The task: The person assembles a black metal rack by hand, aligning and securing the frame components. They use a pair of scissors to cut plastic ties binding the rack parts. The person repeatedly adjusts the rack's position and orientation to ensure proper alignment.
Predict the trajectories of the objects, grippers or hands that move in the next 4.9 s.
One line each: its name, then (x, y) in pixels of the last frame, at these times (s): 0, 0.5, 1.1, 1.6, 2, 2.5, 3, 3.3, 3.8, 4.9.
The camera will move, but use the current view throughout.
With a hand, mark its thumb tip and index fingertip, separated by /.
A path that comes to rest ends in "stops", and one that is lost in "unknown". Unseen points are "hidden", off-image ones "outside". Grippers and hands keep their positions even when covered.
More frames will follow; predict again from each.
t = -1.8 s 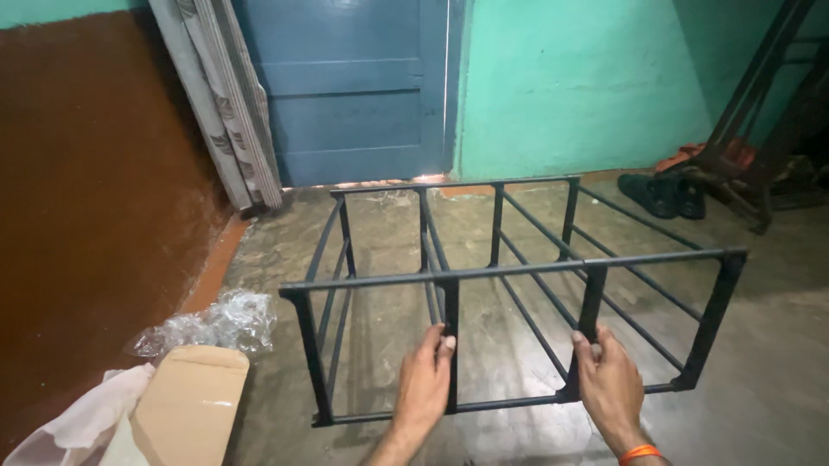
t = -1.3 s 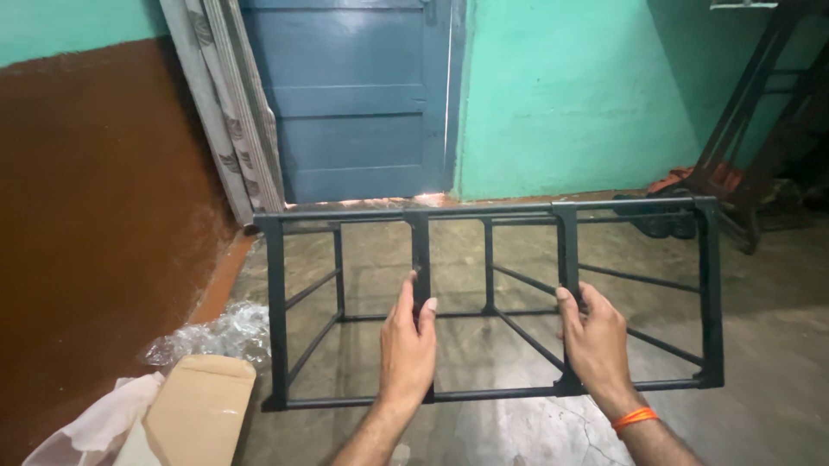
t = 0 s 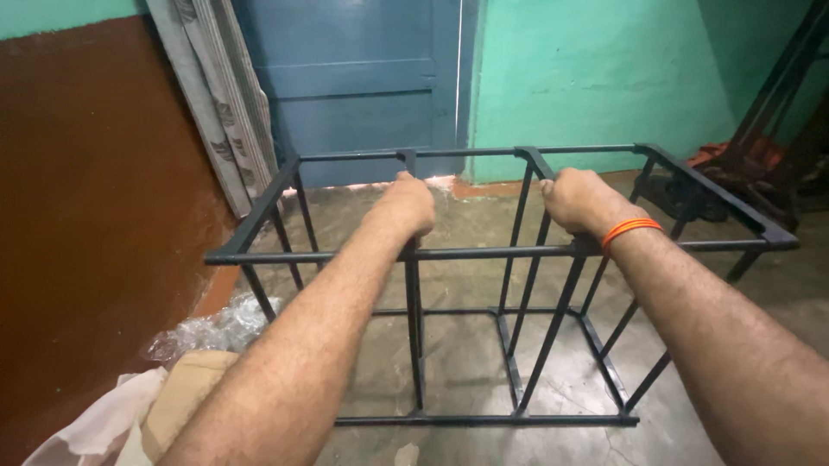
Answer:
black metal rack: (479, 278) (470, 277) (466, 287) (466, 290) (469, 295) (467, 299) (466, 290) (467, 287) (473, 282) (485, 279)
gold-handled scissors: hidden outside outside outside outside outside outside outside (642, 247) (620, 204)
left hand: (419, 217)/(400, 182) (509, 225)/(498, 231) (526, 261)/(505, 226) (503, 259)/(474, 240) (491, 256)/(477, 236) (481, 247)/(471, 243) (495, 260)/(472, 240) (503, 263)/(471, 246) (521, 219)/(508, 202) (556, 233)/(514, 197)
right hand: (541, 180)/(558, 196) (530, 179)/(547, 172) (520, 199)/(529, 199) (496, 278)/(506, 238) (473, 373)/(480, 333) outside/(506, 462) outside (497, 463)/(500, 458) (698, 204)/(693, 205) (626, 220)/(632, 222)

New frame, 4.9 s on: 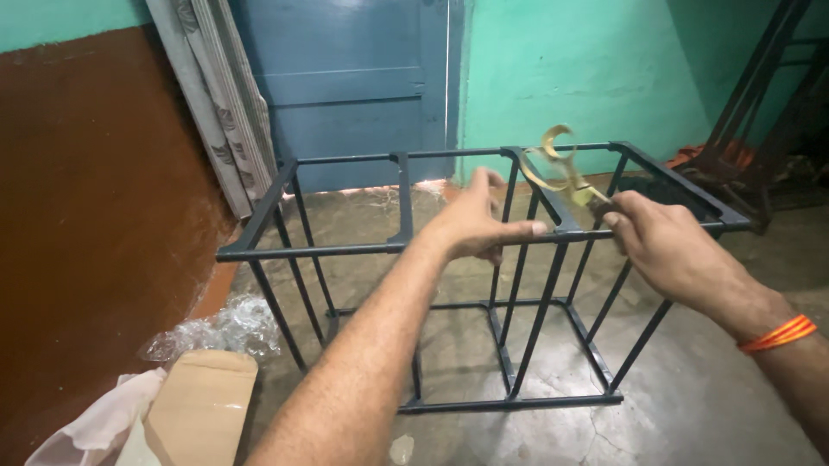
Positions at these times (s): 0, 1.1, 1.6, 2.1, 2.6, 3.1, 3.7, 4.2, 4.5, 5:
black metal rack: (469, 272) (461, 269) (459, 273) (458, 271) (455, 274) stops
gold-handled scissors: (586, 194) (546, 185) (543, 168) (533, 160) (514, 165) (513, 162) (523, 103) (506, 136) (509, 139) (557, 123)
left hand: (535, 226)/(496, 192) (536, 241)/(533, 247) (535, 244)/(532, 247) (546, 193)/(515, 221) (549, 212)/(536, 237) (550, 215)/(519, 236) (545, 217)/(536, 201) (548, 217)/(541, 200) (551, 214)/(544, 198) (538, 200)/(533, 195)
right hand: (600, 213)/(605, 215) (592, 217)/(559, 177) (583, 195)/(562, 161) (559, 185)/(555, 174) (547, 169)/(557, 171) (540, 171)/(556, 174) (548, 136)/(548, 120) (531, 152)/(522, 138) (533, 166)/(524, 155) (557, 148)/(556, 142)

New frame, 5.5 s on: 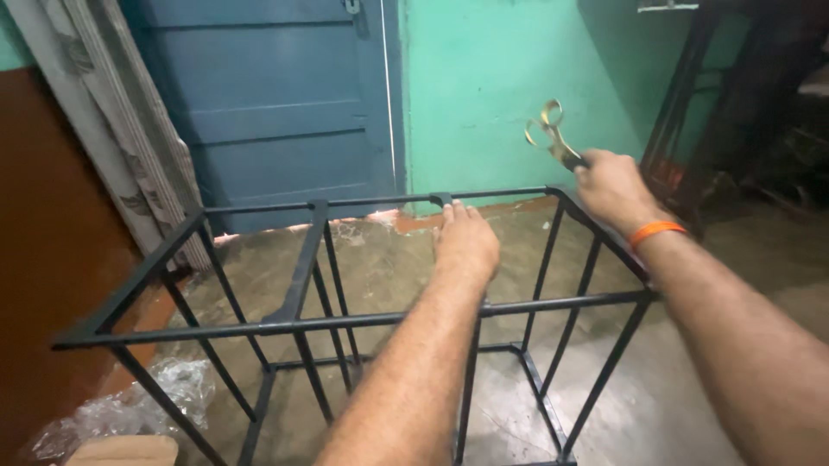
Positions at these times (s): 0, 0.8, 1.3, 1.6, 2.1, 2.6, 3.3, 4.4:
gold-handled scissors: (561, 150) (565, 175) (560, 168) (556, 180) (583, 174) (592, 207) (583, 212) (635, 246)
left hand: (480, 226)/(466, 202) (480, 230)/(465, 204) (481, 229)/(467, 204) (495, 232)/(482, 213) (597, 312)/(544, 299) (593, 314)/(540, 294) (594, 316)/(553, 286) (594, 311)/(543, 283)
right hand: (578, 169)/(579, 164) (588, 186)/(583, 174) (586, 178)/(582, 163) (581, 192)/(578, 177) (608, 190)/(605, 171) (632, 219)/(622, 196) (615, 225)/(604, 204) (673, 278)/(673, 258)

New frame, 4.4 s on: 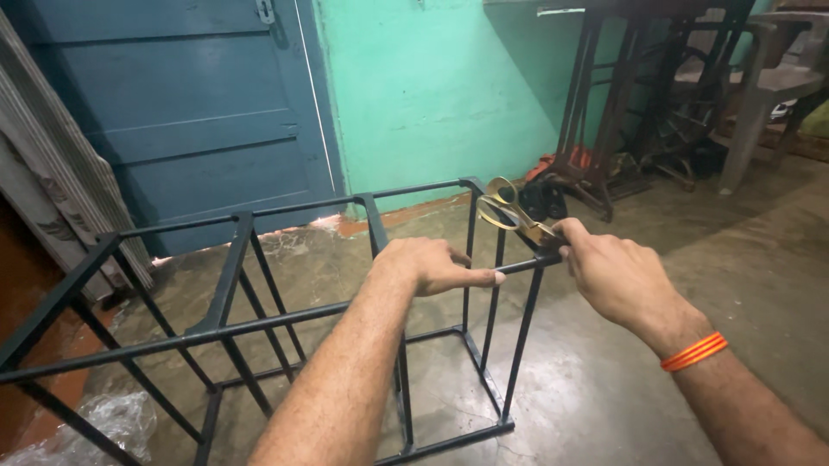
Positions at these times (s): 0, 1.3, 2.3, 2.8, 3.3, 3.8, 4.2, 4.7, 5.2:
gold-handled scissors: (532, 229) (534, 232) (385, 236) (307, 210) (279, 199) (281, 206) (272, 192) (256, 194) (270, 207)
left hand: (499, 289)/(462, 271) (479, 271)/(453, 243) (257, 259)/(246, 246) (267, 273)/(256, 240) (264, 269)/(257, 236) (272, 246)/(264, 246) (262, 242)/(270, 234) stops
right hand: (563, 254)/(564, 237) (569, 252)/(551, 223) (418, 255)/(405, 224) (331, 225)/(329, 217) (299, 214)/(301, 208) (300, 221)/(303, 214) (289, 203)/(297, 203) (286, 200)/(271, 191) (297, 220)/(293, 215)

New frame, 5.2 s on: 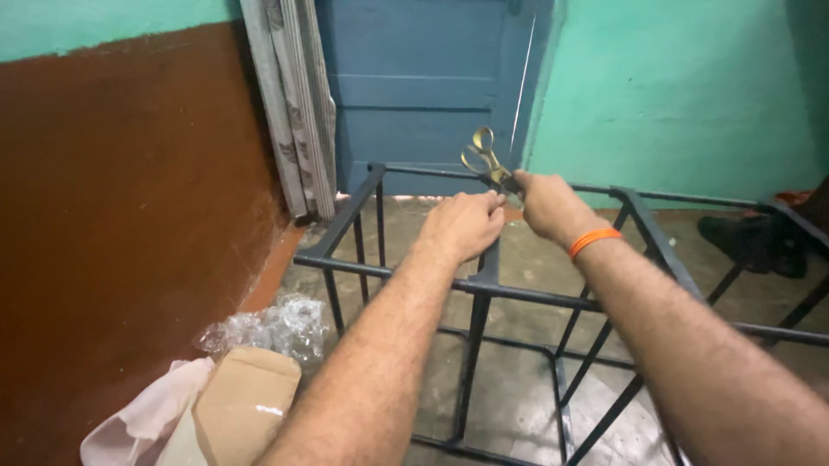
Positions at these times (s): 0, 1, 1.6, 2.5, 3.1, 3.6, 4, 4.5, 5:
black metal rack: (538, 317) (542, 328) (554, 330) (593, 318) (592, 320) (588, 322) (584, 322) (607, 326) (606, 325)
gold-handled scissors: (499, 175) (484, 202) (501, 209) (560, 224) (556, 256) (556, 249) (560, 247) (513, 250) (472, 249)
left hand: (500, 210)/(502, 203) (496, 239)/(487, 237) (514, 268)/(488, 245) (567, 301)/(534, 187) (565, 306)/(545, 177) (553, 309)/(525, 201) (458, 283)/(410, 217) (486, 288)/(432, 209) (408, 249)/(436, 227)
right hand: (524, 195)/(518, 188) (522, 209)/(520, 199) (529, 228)/(525, 213) (594, 257)/(582, 231) (602, 276)/(592, 238) (594, 277)/(585, 249) (603, 277)/(592, 248) (543, 271)/(537, 241) (506, 275)/(499, 246)

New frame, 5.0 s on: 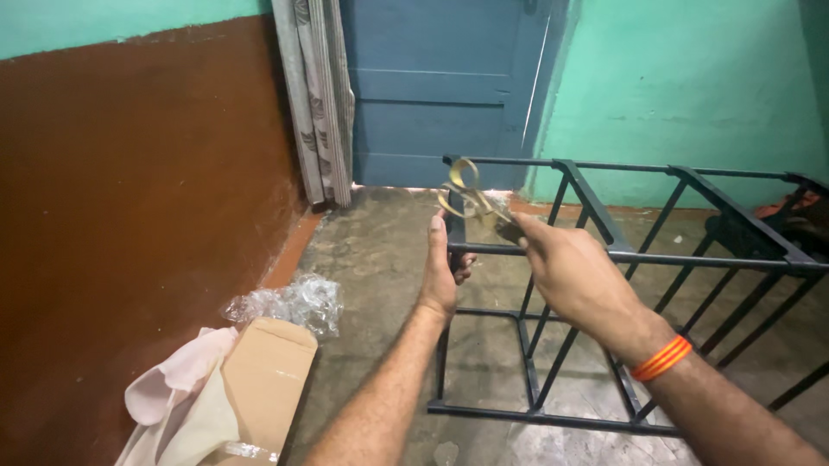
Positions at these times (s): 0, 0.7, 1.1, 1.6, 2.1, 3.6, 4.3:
black metal rack: (609, 291) (613, 290) (611, 292) (611, 287) (614, 291) (601, 281) (597, 278)
gold-handled scissors: (492, 217) (464, 215) (453, 216) (466, 193) (484, 188) (485, 126) (472, 128)
left hand: (432, 219)/(456, 204) (435, 224)/(441, 215) (437, 228)/(451, 226) (453, 225)/(449, 205) (483, 202)/(474, 202) (483, 224)/(450, 173) (484, 224)/(452, 172)
right hand: (522, 240)/(516, 216) (509, 236)/(489, 207) (505, 219)/(487, 199) (491, 210)/(485, 192) (505, 214)/(494, 203) (505, 146)/(513, 153) (491, 146)/(499, 154)

